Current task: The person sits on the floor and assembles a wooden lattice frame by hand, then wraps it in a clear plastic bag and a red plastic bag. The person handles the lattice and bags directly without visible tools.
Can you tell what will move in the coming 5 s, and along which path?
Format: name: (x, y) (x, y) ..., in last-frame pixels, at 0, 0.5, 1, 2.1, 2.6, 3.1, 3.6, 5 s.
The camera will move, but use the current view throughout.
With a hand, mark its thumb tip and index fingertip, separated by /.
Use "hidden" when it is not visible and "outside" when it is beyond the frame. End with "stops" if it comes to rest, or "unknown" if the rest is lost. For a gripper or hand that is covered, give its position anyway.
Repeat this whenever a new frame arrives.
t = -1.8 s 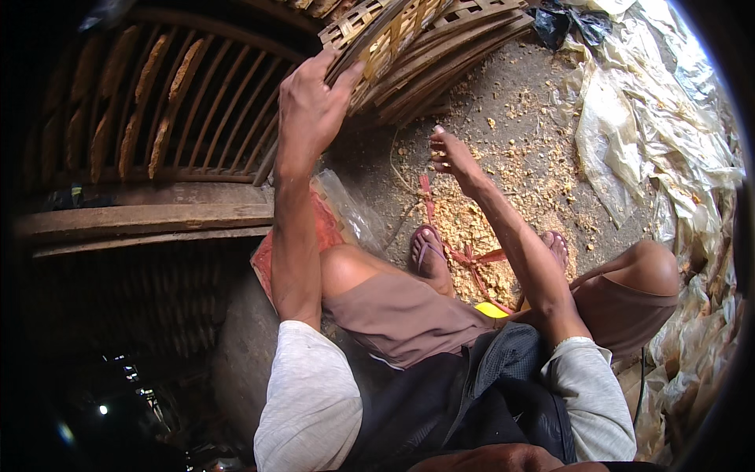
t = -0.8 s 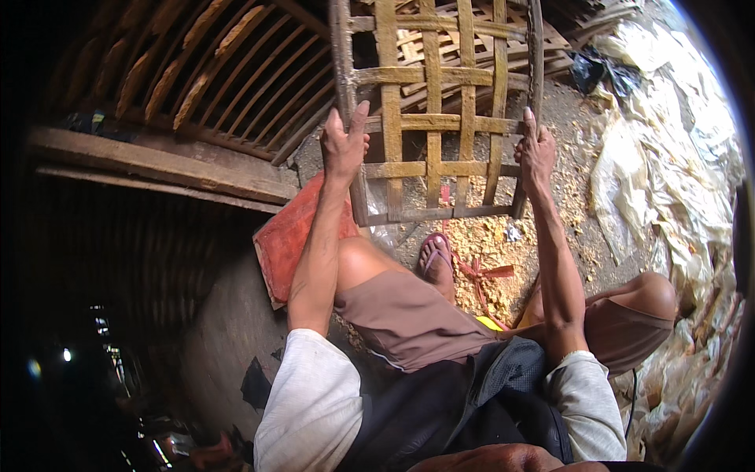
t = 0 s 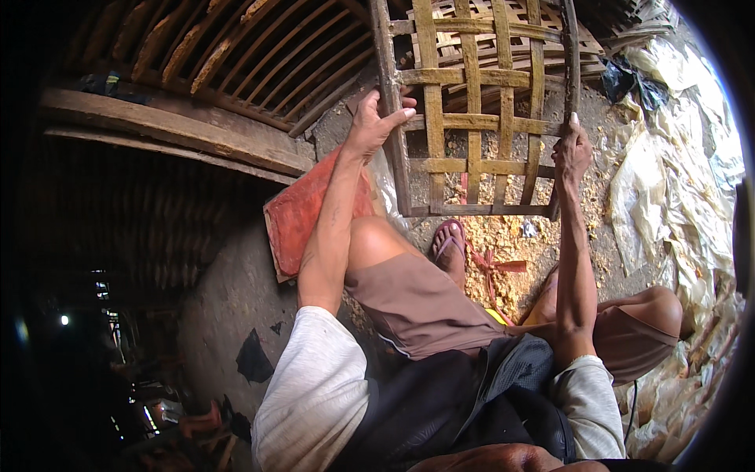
woven bamboo lattice panel: (481, 100) (474, 102) (475, 110) (470, 113) (474, 118) (479, 118) (479, 119) (461, 117)
left hand: (413, 109)/(403, 91) (397, 98)/(394, 100) (403, 114)/(393, 91) (409, 119)/(390, 105) (410, 129)/(398, 109) (407, 130)/(401, 103) (411, 141)/(400, 103) (359, 87)/(366, 94)
right hand: (571, 121)/(559, 133) (568, 116)/(554, 130) (568, 117)/(556, 132) (566, 119)/(551, 133) (568, 120)/(554, 135) (572, 120)/(558, 133) (572, 121)/(559, 135) (556, 124)/(549, 139)

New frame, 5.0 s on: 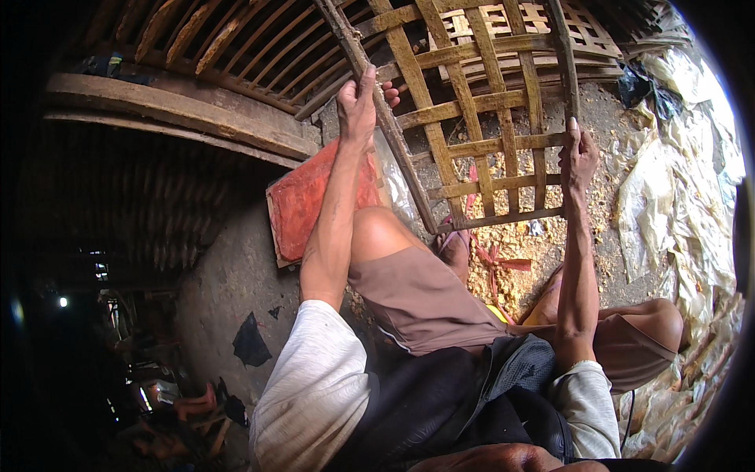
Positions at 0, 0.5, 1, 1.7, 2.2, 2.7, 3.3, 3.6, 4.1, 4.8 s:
woven bamboo lattice panel: (478, 109) (482, 110) (477, 114) (475, 118) (471, 120) (468, 121) (487, 150) (463, 118) (380, 108) (368, 188)
left hand: (372, 71)/(379, 78) (389, 84)/(384, 72) (406, 93)/(386, 80) (382, 78)/(375, 71) (385, 85)/(364, 60) (388, 84)/(356, 57) (406, 79)/(404, 77) (382, 60)/(379, 66) (321, 73)/(331, 75) (310, 236)/(326, 229)
right hand: (573, 124)/(564, 139) (577, 125)/(568, 139) (575, 124)/(565, 139) (573, 130)/(565, 148) (576, 137)/(567, 155) (573, 137)/(559, 148) (580, 114)/(568, 129) (559, 128)/(553, 119) (563, 152)/(553, 149) (497, 153)/(493, 150)

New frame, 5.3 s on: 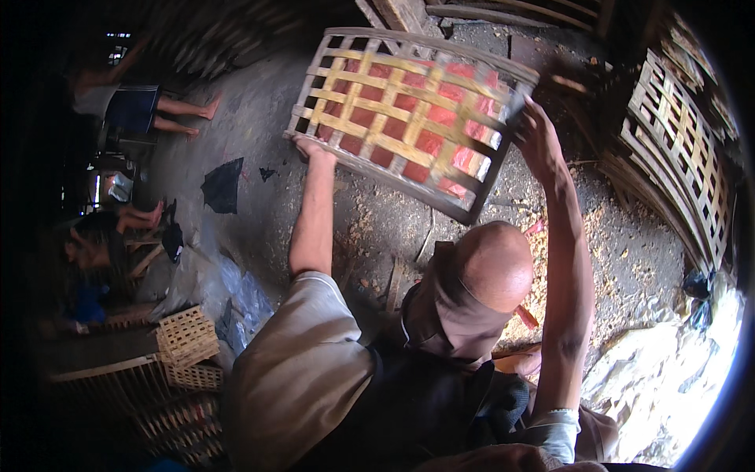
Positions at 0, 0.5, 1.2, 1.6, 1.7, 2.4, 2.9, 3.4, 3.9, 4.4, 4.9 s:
woven bamboo lattice panel: (403, 116) (401, 119) (496, 169) stops
clear plastic bag: (631, 360) (631, 360) (631, 360) (631, 360) (631, 360) (631, 360) (631, 360) (635, 347) (655, 377) (634, 318) (626, 338)
left hand: (292, 133)/(310, 121) (367, 145)/(350, 154) (615, 206)/(621, 177) (602, 318)/(621, 295) (603, 289)/(612, 263) (624, 247)/(623, 220) (615, 226)/(605, 196) (614, 221)/(605, 195) (616, 231)/(610, 204) (622, 281)/(653, 221) (654, 261)/(650, 251)
right hand: (531, 104)/(517, 103) (551, 233)/(546, 231) (572, 241)/(565, 240) (628, 266)/(622, 267) (632, 293)/(624, 297) (611, 357)/(612, 362) (624, 357)/(618, 352) (613, 346)/(608, 350) (643, 326)/(646, 327) (655, 250)/(652, 236) (671, 281)/(668, 261)

